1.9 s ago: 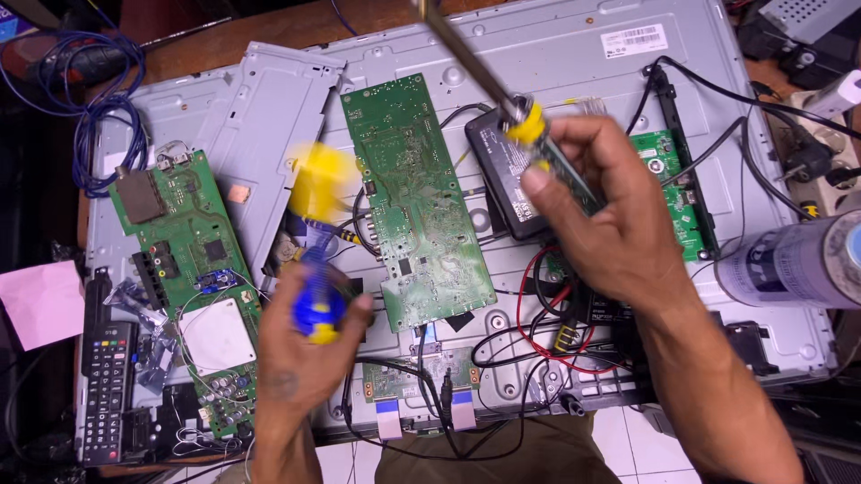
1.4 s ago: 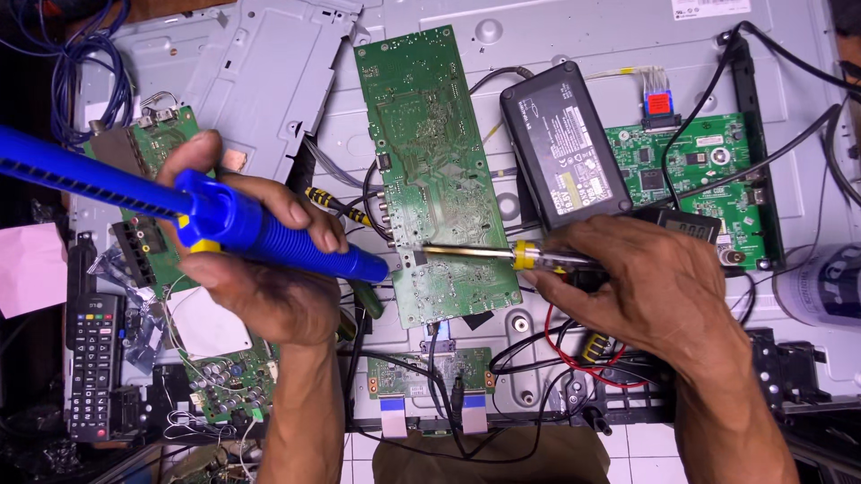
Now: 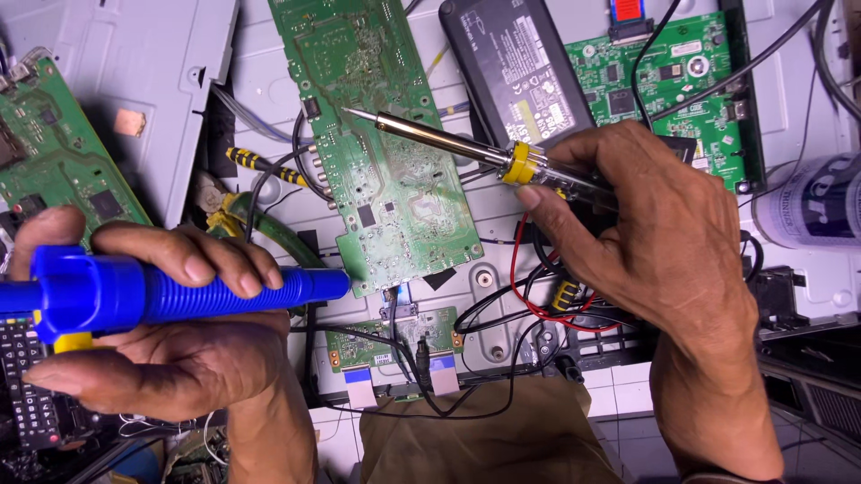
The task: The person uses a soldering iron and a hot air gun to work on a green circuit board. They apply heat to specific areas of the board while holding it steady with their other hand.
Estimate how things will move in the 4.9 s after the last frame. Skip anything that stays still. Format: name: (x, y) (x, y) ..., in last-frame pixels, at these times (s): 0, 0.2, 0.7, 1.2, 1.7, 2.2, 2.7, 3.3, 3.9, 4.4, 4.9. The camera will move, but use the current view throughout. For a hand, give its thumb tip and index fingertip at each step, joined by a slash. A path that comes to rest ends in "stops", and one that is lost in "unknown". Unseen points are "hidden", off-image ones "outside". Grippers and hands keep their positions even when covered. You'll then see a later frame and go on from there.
soldering iron with yellow collar: (519, 164) (520, 171) (486, 186) (474, 223) (479, 219) (474, 220) (473, 218) stops
blue and yellow desoldering pump: (87, 293) (93, 285) (68, 263) (71, 191) (85, 179) (83, 180) (80, 178) (83, 170) stops
left hand: (46, 384)/(69, 230) (51, 371)/(82, 224) (21, 341)/(59, 198) (34, 242)/(64, 124) (52, 233)/(84, 125) (49, 237)/(79, 126) (46, 231)/(76, 128) (47, 220)/(81, 127) stops
right hand: (531, 190)/(562, 166) (528, 196)/(556, 170) (505, 211)/(523, 181) (485, 246)/(521, 209) (493, 238)/(521, 209) (486, 236)/(517, 209) (482, 234)/(517, 206) (482, 230)/(516, 205) (482, 231)/(511, 202) stops

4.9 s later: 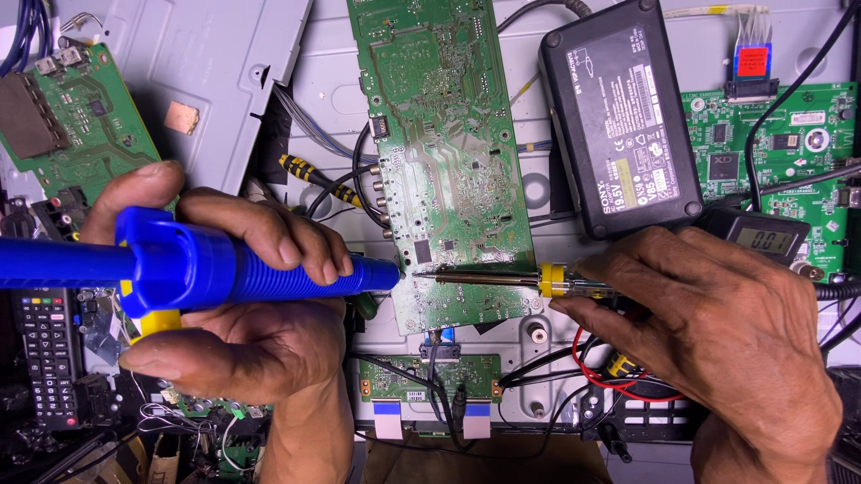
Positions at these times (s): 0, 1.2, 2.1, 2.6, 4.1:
blue and yellow desoldering pump: (170, 262) (170, 275) (172, 273) (177, 272) (198, 280)
left hand: (135, 367)/(163, 187) (139, 385)/(162, 195) (145, 376)/(166, 195) (152, 380)/(170, 193) (175, 382)/(189, 206)
right hand: (564, 300)/(599, 273) (565, 301)/(605, 276) (564, 303)/(599, 276) (562, 305)/(602, 281) (555, 306)/(598, 296)

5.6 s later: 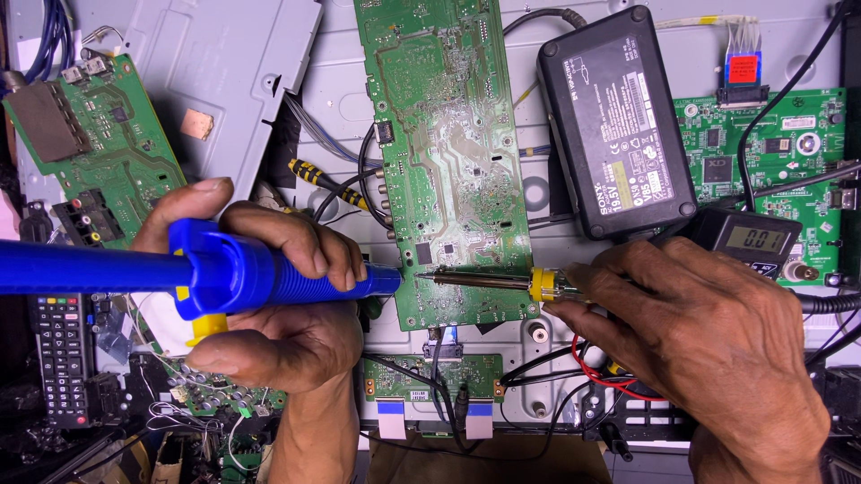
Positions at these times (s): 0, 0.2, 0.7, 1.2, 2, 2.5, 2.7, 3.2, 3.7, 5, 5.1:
soldering iron with yellow collar: (542, 285) (543, 285) (545, 284) (543, 285) (546, 291) (560, 298) (588, 285) (588, 252) (653, 230) hidden hidden
blue and yellow desoldering pump: (218, 269) (217, 269) (219, 269) (223, 270) (260, 260) (316, 344) (268, 383) (228, 242) (337, 218) (497, 342) (499, 329)
left hand: (200, 360)/(214, 202) (202, 359)/(212, 202) (200, 360)/(214, 202) (209, 361)/(216, 202) (251, 366)/(257, 182) (335, 444)/(320, 280) outside/(261, 313) (299, 221)/(232, 196) (388, 211)/(338, 186) (508, 346)/(490, 347) (514, 330)/(492, 337)
right hand: (557, 302)/(594, 294) (559, 302)/(594, 294) (549, 305)/(601, 288) (544, 297)/(604, 294) (548, 310)/(601, 302) (567, 322)/(618, 310) (592, 311)/(636, 277) (589, 283)/(628, 241) (657, 263)/(697, 222) unknown

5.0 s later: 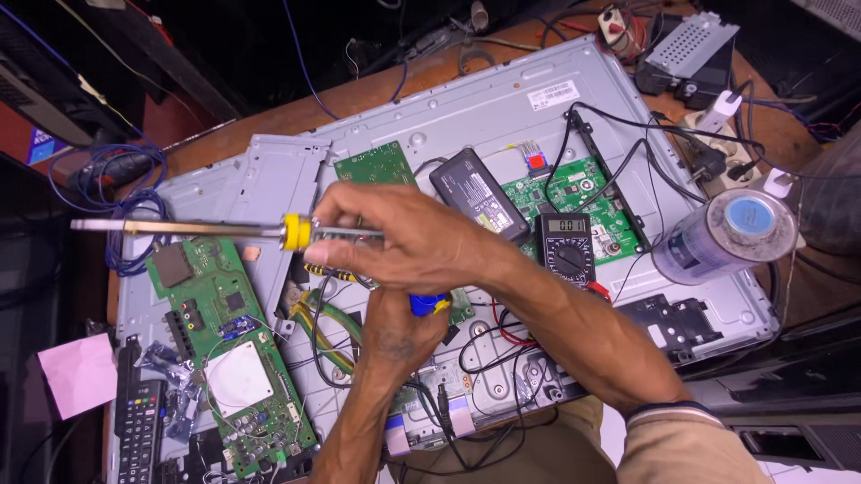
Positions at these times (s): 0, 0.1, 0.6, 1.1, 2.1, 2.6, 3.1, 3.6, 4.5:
soldering iron with yellow collar: (296, 233) (293, 230) (307, 212) (429, 228) (447, 216) (465, 214) (457, 220) (468, 223) (471, 210)
blue and yellow desoldering pump: (428, 301) (429, 297) (414, 296) (343, 286) (324, 291) (302, 291) (294, 303) (306, 301) (306, 312)
long green circuit board: (387, 183) (387, 183) (387, 183) (387, 183) (372, 188) (357, 178) (341, 185) (350, 184) (361, 197)
left hand: (434, 302)/(425, 305) (437, 295)/(427, 304) (425, 313)/(414, 284) (365, 293)/(347, 286) (363, 291)/(342, 255) (346, 289)/(321, 246) (341, 306)/(310, 254) (356, 300)/(319, 257) (353, 310)/(325, 258)
right hand: (322, 260)/(324, 246) (315, 256)/(323, 236) (320, 236)/(327, 219) (436, 242)/(446, 262) (433, 267)/(452, 238) (429, 277)/(441, 200) (419, 280)/(432, 201) (427, 285)/(452, 215) (434, 273)/(443, 196)

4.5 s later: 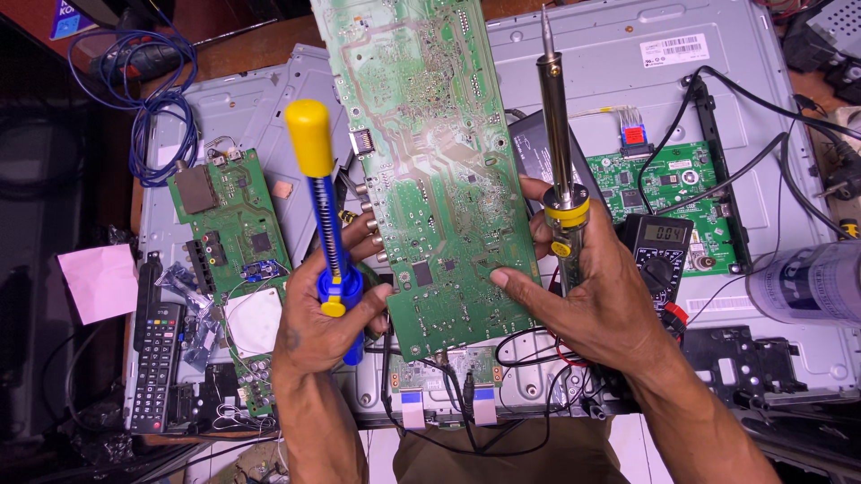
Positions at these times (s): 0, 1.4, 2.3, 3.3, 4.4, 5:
soldering iron with yellow collar: (566, 208) (521, 208) (581, 235) (516, 277) stops
blue and yellow desoldering pump: (338, 285) (375, 266) (360, 257) (320, 233) (327, 237) (318, 246)
long green circuit board: (433, 172) (444, 181) (447, 199) stops
left hand: (391, 292)/(367, 224) (409, 279)/(403, 238) (385, 248)/(363, 219) (349, 229)/(307, 198) (354, 241)/(308, 203) (336, 247)/(292, 210)
right hand: (500, 277)/(532, 181) (490, 268)/(525, 248) (571, 282)/(576, 225) (523, 297)/(544, 268) (516, 283)/(542, 272) (522, 285)/(551, 277)

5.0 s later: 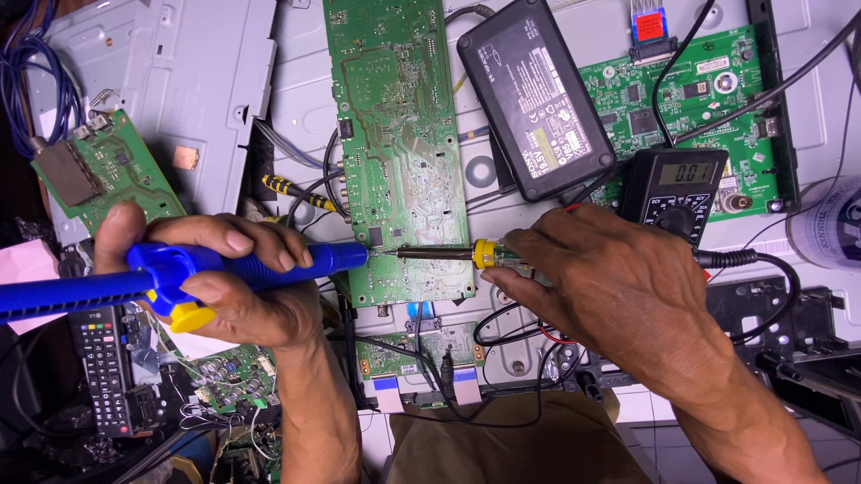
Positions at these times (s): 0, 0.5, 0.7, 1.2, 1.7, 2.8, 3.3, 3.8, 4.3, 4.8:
blue and yellow desoldering pump: (175, 278) (171, 272) (165, 260) stops
left hand: (195, 280)/(127, 226) (200, 267)/(144, 225) (195, 254)/(145, 209) (187, 259)/(139, 208) (189, 261)/(142, 211) stops
right hand: (493, 271)/(531, 254) (484, 277)/(513, 245) (485, 275)/(506, 242) stops

